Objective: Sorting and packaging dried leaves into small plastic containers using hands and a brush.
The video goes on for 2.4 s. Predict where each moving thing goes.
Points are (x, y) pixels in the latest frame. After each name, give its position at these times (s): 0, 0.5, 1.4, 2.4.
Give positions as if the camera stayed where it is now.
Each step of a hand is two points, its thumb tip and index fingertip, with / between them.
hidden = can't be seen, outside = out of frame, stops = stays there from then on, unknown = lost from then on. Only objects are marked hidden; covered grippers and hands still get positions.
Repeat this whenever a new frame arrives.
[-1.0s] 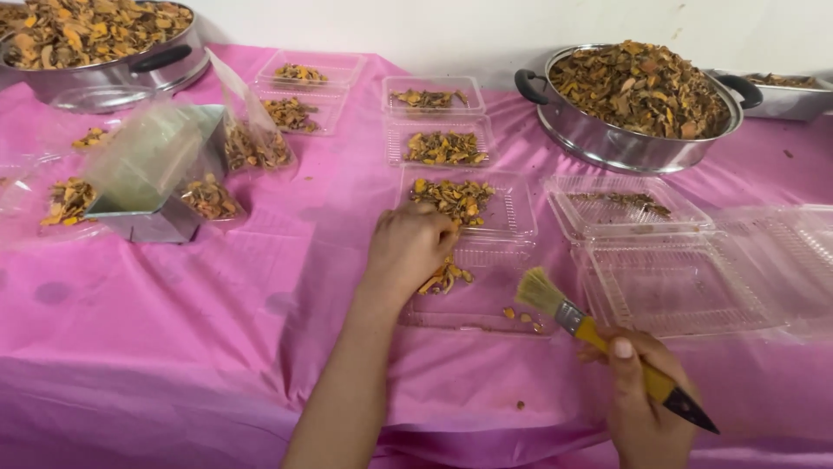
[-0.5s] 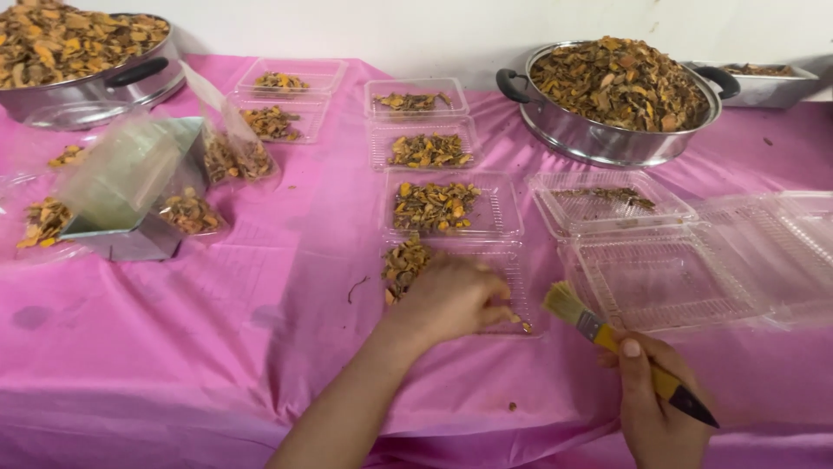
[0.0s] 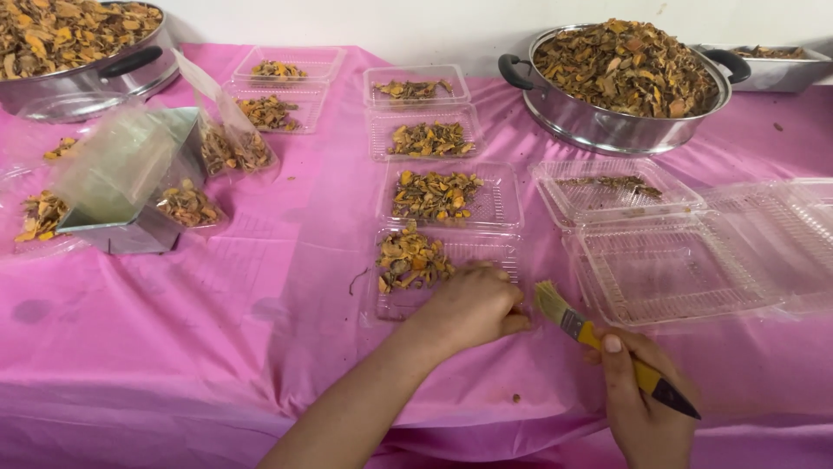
yellow-handled paintbrush: (609, 347) (610, 346) (638, 342) (561, 343)
left hand: (529, 331)/(506, 318) (504, 313)/(503, 316) (491, 303)/(494, 313) (429, 221)/(430, 227)
right hand: (610, 338)/(599, 329) (611, 336)/(598, 330) (643, 334)/(629, 327) (564, 343)/(553, 332)

